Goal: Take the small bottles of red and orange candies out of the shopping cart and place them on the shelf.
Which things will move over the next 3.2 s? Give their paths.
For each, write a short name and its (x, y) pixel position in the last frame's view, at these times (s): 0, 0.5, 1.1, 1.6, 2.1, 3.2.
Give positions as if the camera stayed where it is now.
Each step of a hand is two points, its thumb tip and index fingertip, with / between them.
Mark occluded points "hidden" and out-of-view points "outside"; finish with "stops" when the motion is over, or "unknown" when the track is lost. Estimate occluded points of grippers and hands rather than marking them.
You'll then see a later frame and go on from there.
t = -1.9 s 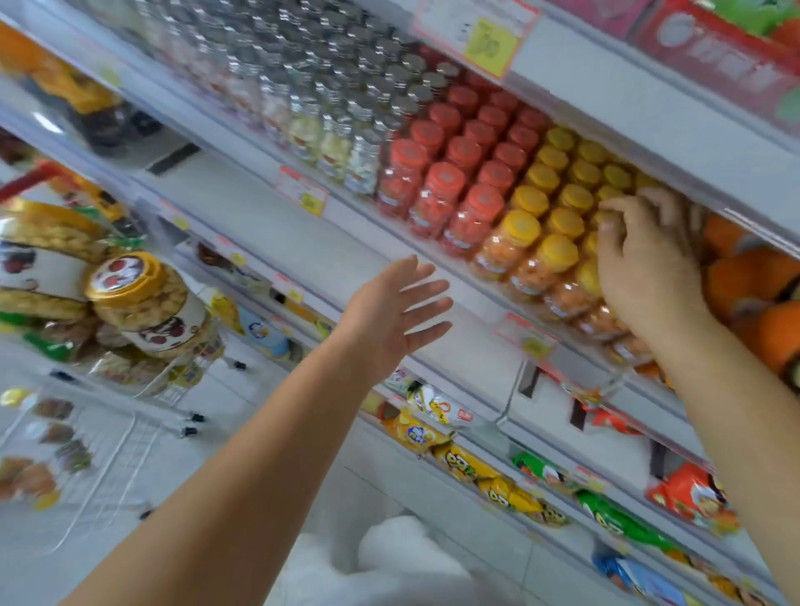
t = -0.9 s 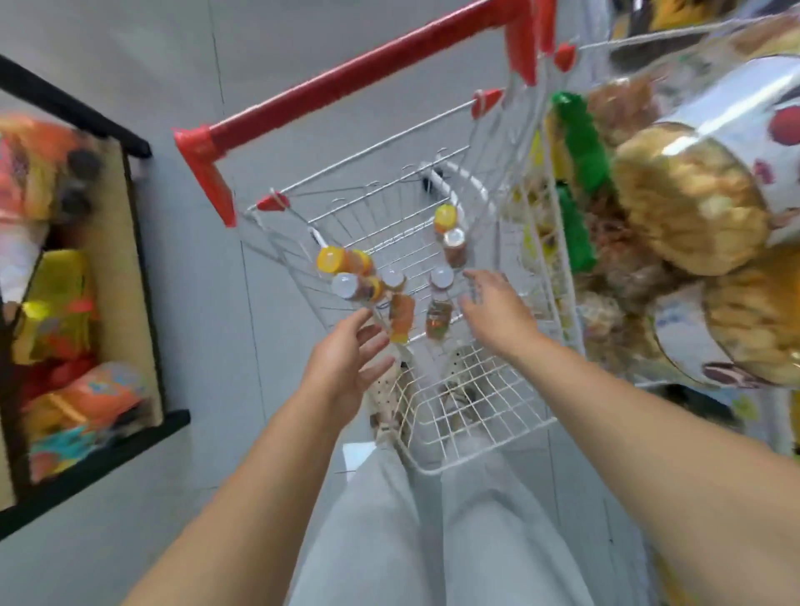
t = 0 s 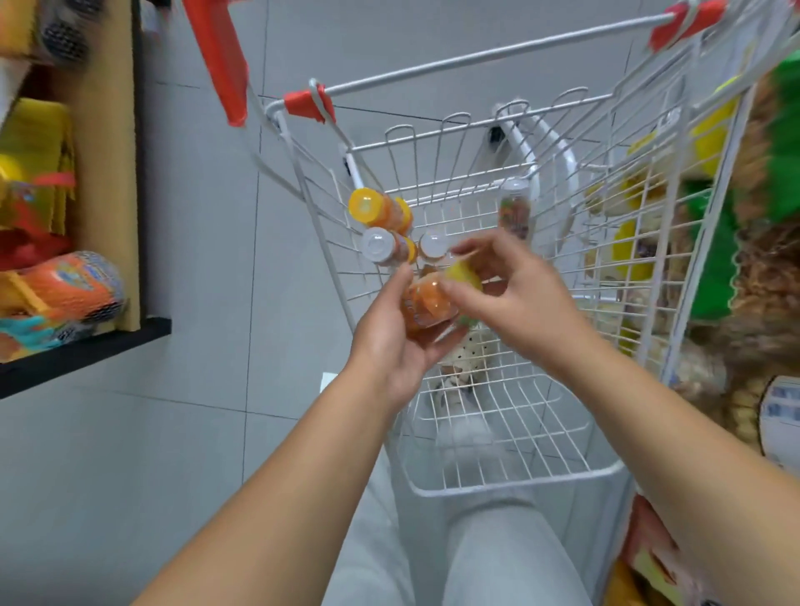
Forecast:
yellow-capped orange candy bottle: (436, 296) (433, 328) (423, 296) (432, 328) (440, 342) (430, 366)
yellow-capped orange candy bottle: (375, 209) (370, 210) (506, 319) (465, 372) (469, 389) (466, 414)
yellow-capped orange candy bottle: (430, 292) (430, 292) (430, 292) (430, 292) (430, 292) (443, 277)
white-capped mixed candy bottle: (385, 246) (385, 246) (385, 246) (382, 253) (474, 229) (450, 210)
left hand: (417, 269)/(439, 278) (420, 315)/(445, 319) (397, 278)/(446, 294) (405, 312)/(446, 331) (406, 329)/(449, 349) (400, 354)/(444, 370)
right hand: (449, 254)/(455, 243) (352, 223)/(363, 187) (521, 309)/(518, 287) (386, 281)/(372, 237) (466, 242)/(475, 211) (430, 276)/(428, 237)

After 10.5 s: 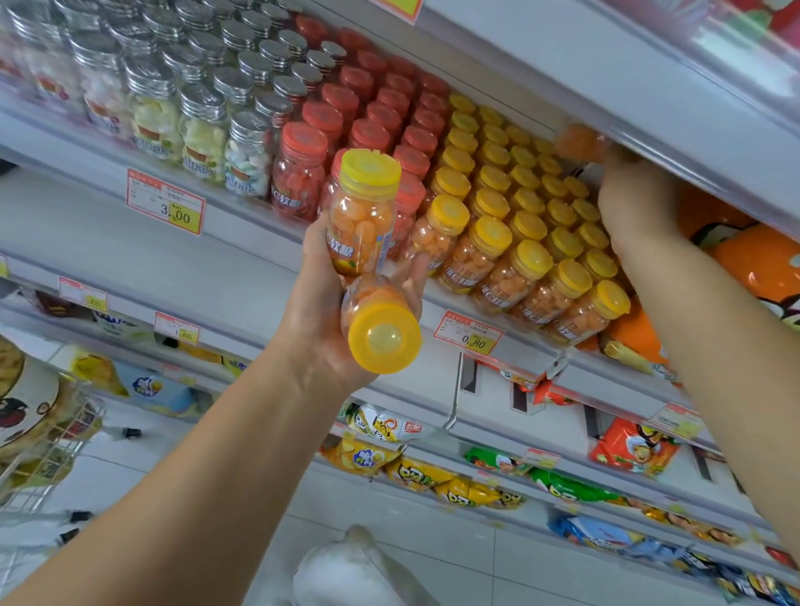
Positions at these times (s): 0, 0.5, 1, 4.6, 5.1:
yellow-capped orange candy bottle: hidden hidden (426, 328) (553, 119) hidden

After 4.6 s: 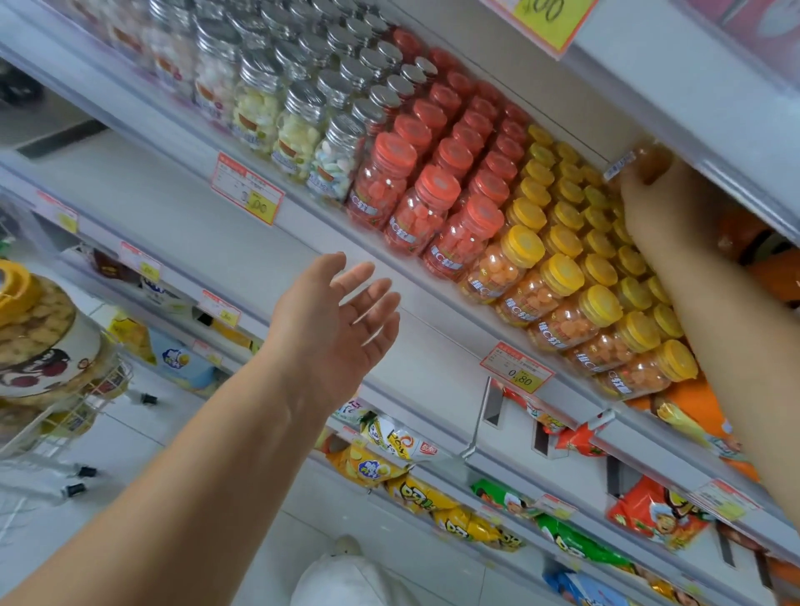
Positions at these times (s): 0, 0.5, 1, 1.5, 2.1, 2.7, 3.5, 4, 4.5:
left hand: (351, 260)/(382, 269) outside/(32, 287) outside outside outside outside outside outside outside
right hand: (634, 163)/(649, 169) (286, 221)/(299, 175) outside outside outside outside outside outside outside

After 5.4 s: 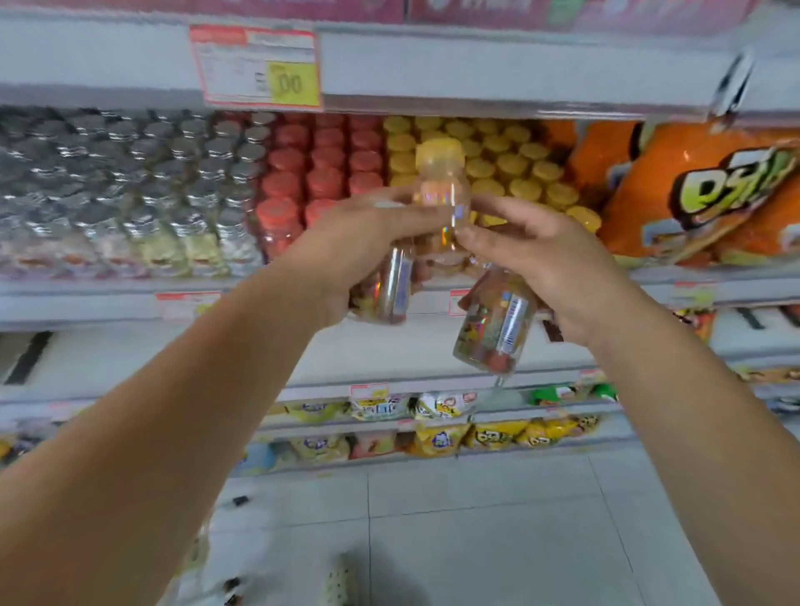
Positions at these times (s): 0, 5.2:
yellow-capped orange candy bottle: (441, 200) (529, 132)
white-capped mixed candy bottle: (496, 320) (513, 86)

